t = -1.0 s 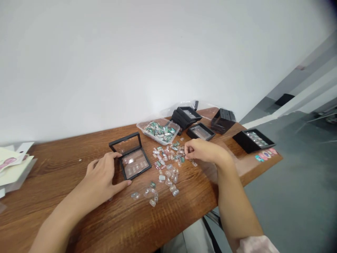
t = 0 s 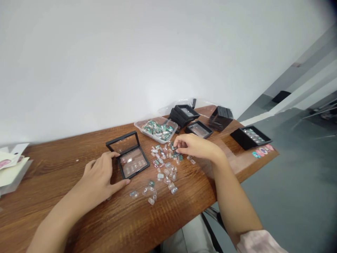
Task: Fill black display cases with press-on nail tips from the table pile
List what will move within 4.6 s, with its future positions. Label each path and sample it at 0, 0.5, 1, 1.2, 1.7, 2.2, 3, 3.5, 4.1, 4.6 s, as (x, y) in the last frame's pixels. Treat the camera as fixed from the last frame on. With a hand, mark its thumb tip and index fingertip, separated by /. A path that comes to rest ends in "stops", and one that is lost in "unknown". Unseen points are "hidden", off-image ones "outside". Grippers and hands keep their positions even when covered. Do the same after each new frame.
right hand: (179, 150)/(176, 150) (178, 149)/(176, 149) (172, 151)/(168, 153) (166, 157)/(163, 160) (171, 162)/(163, 159) (167, 162)/(164, 160) (164, 134)/(164, 132) (141, 123)/(144, 118) (142, 125)/(143, 120) unknown

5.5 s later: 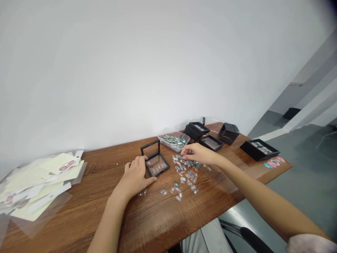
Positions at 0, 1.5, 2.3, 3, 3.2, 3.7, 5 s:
right hand: (183, 157)/(182, 157) (196, 164)/(192, 166) (189, 168)/(188, 169) (193, 169)/(192, 169) (192, 160)/(190, 161) (183, 158)/(184, 157) (167, 142)/(163, 141)

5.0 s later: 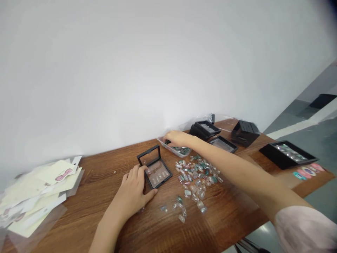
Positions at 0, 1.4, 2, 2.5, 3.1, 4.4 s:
right hand: (169, 145)/(165, 143) (189, 176)/(184, 177) (189, 177)/(186, 177) (187, 186)/(182, 181) (183, 178)/(181, 177) (183, 178)/(178, 179)

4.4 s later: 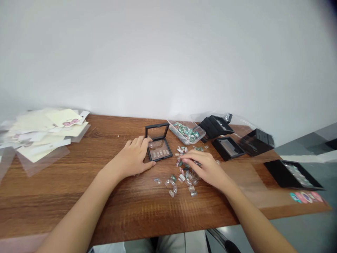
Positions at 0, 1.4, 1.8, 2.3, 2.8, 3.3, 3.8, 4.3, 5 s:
open black display case: (158, 144) (159, 145) (167, 154) (168, 155) (167, 155) (161, 148) stops
pink press-on nail tip: (180, 160) (164, 169) (171, 155) (168, 156) (167, 154) (158, 147) stops
left hand: (154, 160)/(151, 142) (154, 161)/(152, 143) (159, 171)/(159, 149) (160, 172)/(161, 151) (160, 172)/(160, 151) (155, 165)/(153, 145) stops
right hand: (185, 160)/(179, 160) (166, 170)/(165, 169) (173, 157)/(172, 156) (170, 157)/(168, 156) (169, 157)/(167, 155) (184, 164)/(184, 166) (190, 164)/(188, 163) (187, 159)/(186, 163) (186, 152)/(179, 150)

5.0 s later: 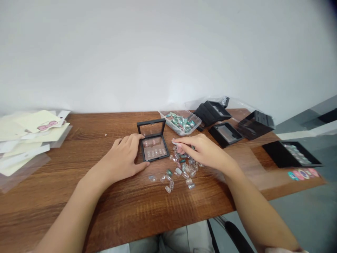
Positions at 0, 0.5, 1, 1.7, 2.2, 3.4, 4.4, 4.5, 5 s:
open black display case: (154, 142) (153, 143) (152, 140) (151, 140) (155, 145) (152, 141) (159, 148) stops
pink press-on nail tip: hidden (173, 152) (162, 165) (163, 162) (165, 154) (171, 153) (163, 148) (163, 148) (160, 148)
left hand: (147, 160)/(144, 140) (148, 160)/(144, 140) (147, 159)/(142, 138) (147, 159)/(143, 138) (151, 163)/(147, 141) (148, 159)/(142, 138) (152, 166)/(149, 144) stops
right hand: (180, 145)/(173, 143) (178, 151)/(177, 154) (168, 164)/(168, 165) (166, 165)/(168, 160) (169, 156)/(169, 153) (174, 155)/(173, 152) (166, 151)/(164, 146) stops

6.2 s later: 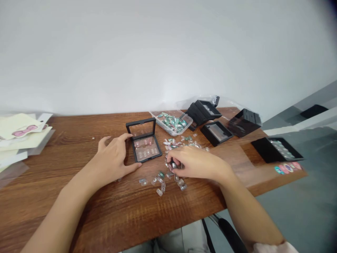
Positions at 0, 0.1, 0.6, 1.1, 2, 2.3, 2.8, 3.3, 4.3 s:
open black display case: (145, 142) (145, 142) (145, 142) (147, 146) (154, 152) (154, 151) (153, 150) stops
pink press-on nail tip: hidden hidden (167, 164) (168, 159) (162, 151) (161, 151) stops
left hand: (140, 161)/(133, 138) (139, 161)/(132, 137) (139, 162)/(133, 138) (141, 166)/(135, 140) (147, 172)/(144, 146) (147, 172)/(143, 145) (146, 171)/(141, 144) stops
right hand: (177, 168)/(172, 166) (177, 167)/(171, 166) (172, 166)/(169, 167) (172, 162)/(170, 159) (165, 154)/(163, 150) (163, 155)/(163, 149) (177, 140)/(183, 147) (181, 124)/(180, 125) (164, 118)/(164, 116)

